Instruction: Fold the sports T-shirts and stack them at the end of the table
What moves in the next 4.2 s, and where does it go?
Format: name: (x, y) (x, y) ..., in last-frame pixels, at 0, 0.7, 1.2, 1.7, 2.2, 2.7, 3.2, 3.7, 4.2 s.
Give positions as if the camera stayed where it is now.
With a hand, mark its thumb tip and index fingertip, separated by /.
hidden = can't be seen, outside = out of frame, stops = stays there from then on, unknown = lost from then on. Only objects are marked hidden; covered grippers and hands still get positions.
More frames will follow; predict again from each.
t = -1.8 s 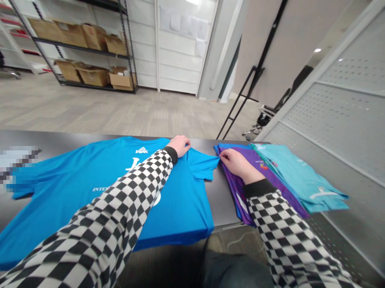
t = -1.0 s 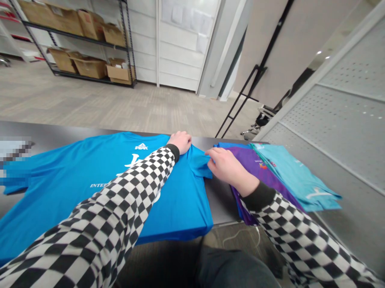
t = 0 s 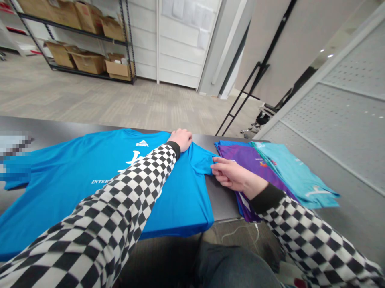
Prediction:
left hand: (191, 139)/(190, 142) (192, 139)/(191, 142) (192, 139)/(191, 142) (197, 145)/(202, 145) (208, 158)/(212, 151) (208, 152)/(207, 143) (209, 153)/(209, 143) (209, 162)/(213, 152) (207, 157)/(211, 148)
right hand: (209, 168)/(213, 164) (213, 163)/(219, 165) (207, 158)/(214, 161) (208, 157)/(215, 164) (214, 165)/(214, 158) (204, 174)/(205, 171) (203, 190)/(209, 170) (198, 183)/(201, 162) (193, 183)/(203, 162)

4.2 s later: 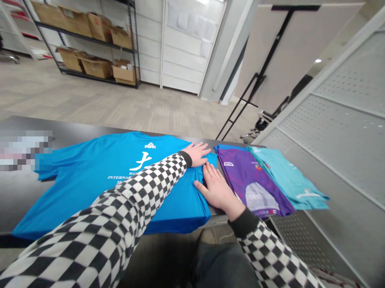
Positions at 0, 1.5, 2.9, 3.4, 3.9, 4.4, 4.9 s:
blue marathon T-shirt: (135, 182) (148, 186) (144, 193) (114, 220) (104, 207) (110, 200) (117, 197)
left hand: (207, 159)/(211, 151) (104, 175)/(99, 159) (203, 249)/(201, 251) outside/(164, 281) (128, 261)/(140, 261) (130, 246)/(134, 253) (102, 255)/(103, 271)
right hand: (194, 182)/(203, 164) (210, 152)/(213, 154) unknown

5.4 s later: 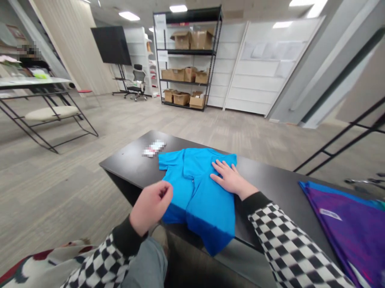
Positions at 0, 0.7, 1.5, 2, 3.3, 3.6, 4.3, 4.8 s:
blue marathon T-shirt: (202, 190) (202, 192) (216, 201) (209, 199) (212, 199) (212, 199) (213, 196) (214, 200)
left hand: (172, 187)/(172, 195) (177, 151)/(174, 153) (248, 172)/(245, 167) (219, 159)/(219, 157) (176, 217)/(175, 210) (185, 222)/(174, 231) (189, 252)/(181, 249) (200, 227)/(197, 226)
right hand: (212, 174)/(213, 161) (218, 177)/(222, 163) (248, 161)/(241, 161) (235, 174)/(240, 177) (208, 179)/(205, 168) (208, 179)/(205, 168) (211, 176)/(207, 166) (245, 171)/(242, 165)

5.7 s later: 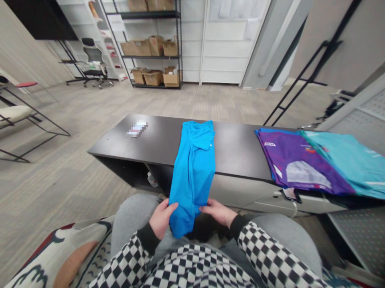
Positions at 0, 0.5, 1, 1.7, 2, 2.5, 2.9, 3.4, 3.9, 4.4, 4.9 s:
blue marathon T-shirt: (194, 174) (195, 188) (196, 187) (196, 154) (197, 148) (198, 146) (197, 141) (199, 152) (273, 181) outside (290, 156)
left hand: (180, 201)/(181, 199) (180, 229)/(176, 206) (169, 240)/(180, 218) (174, 166)/(183, 162) (188, 124)/(189, 124) (186, 121)/(184, 114) (186, 172)/(191, 154) (187, 174)/(194, 172) (280, 130)/(269, 133) outside (270, 129)/(268, 126)
right hand: (198, 208)/(195, 204) (212, 235)/(211, 210) (224, 240)/(211, 223) (226, 162)/(218, 160) (216, 125)/(213, 128) (212, 121)/(214, 117) (201, 171)/(198, 152) (217, 175)/(210, 171) (364, 134)/(333, 139) outside (304, 127)/(309, 126)

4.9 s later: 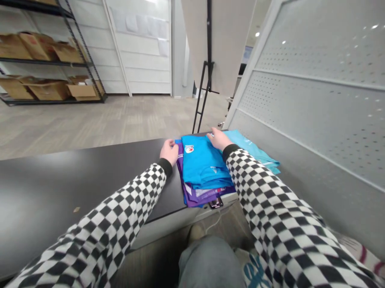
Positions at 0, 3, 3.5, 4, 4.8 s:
turquoise T-shirt with white print: (256, 152) hidden hidden hidden (98, 170)

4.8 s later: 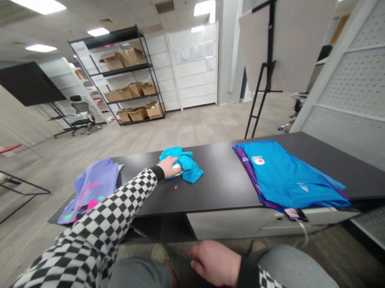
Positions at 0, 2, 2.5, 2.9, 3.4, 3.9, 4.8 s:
blue marathon T-shirt: (288, 174) (288, 174) (288, 174) (288, 174) (287, 171) (309, 162) (308, 156)
turquoise T-shirt with white print: (182, 165) (204, 181) (203, 182) (195, 183) (199, 179) (198, 179) (193, 179)
lavender and green T-shirt bundle: (93, 188) hidden hidden (97, 181) stops
folded purple T-shirt stack: (251, 172) (251, 172) (251, 172) (251, 172) (241, 151) (256, 155) (281, 160)
right hand: (194, 265)/(194, 266) (194, 166)/(197, 165) (195, 166)/(198, 165) (191, 164)/(195, 164) (216, 152)/(218, 148) (240, 148)/(243, 141) (281, 162)/(284, 151)

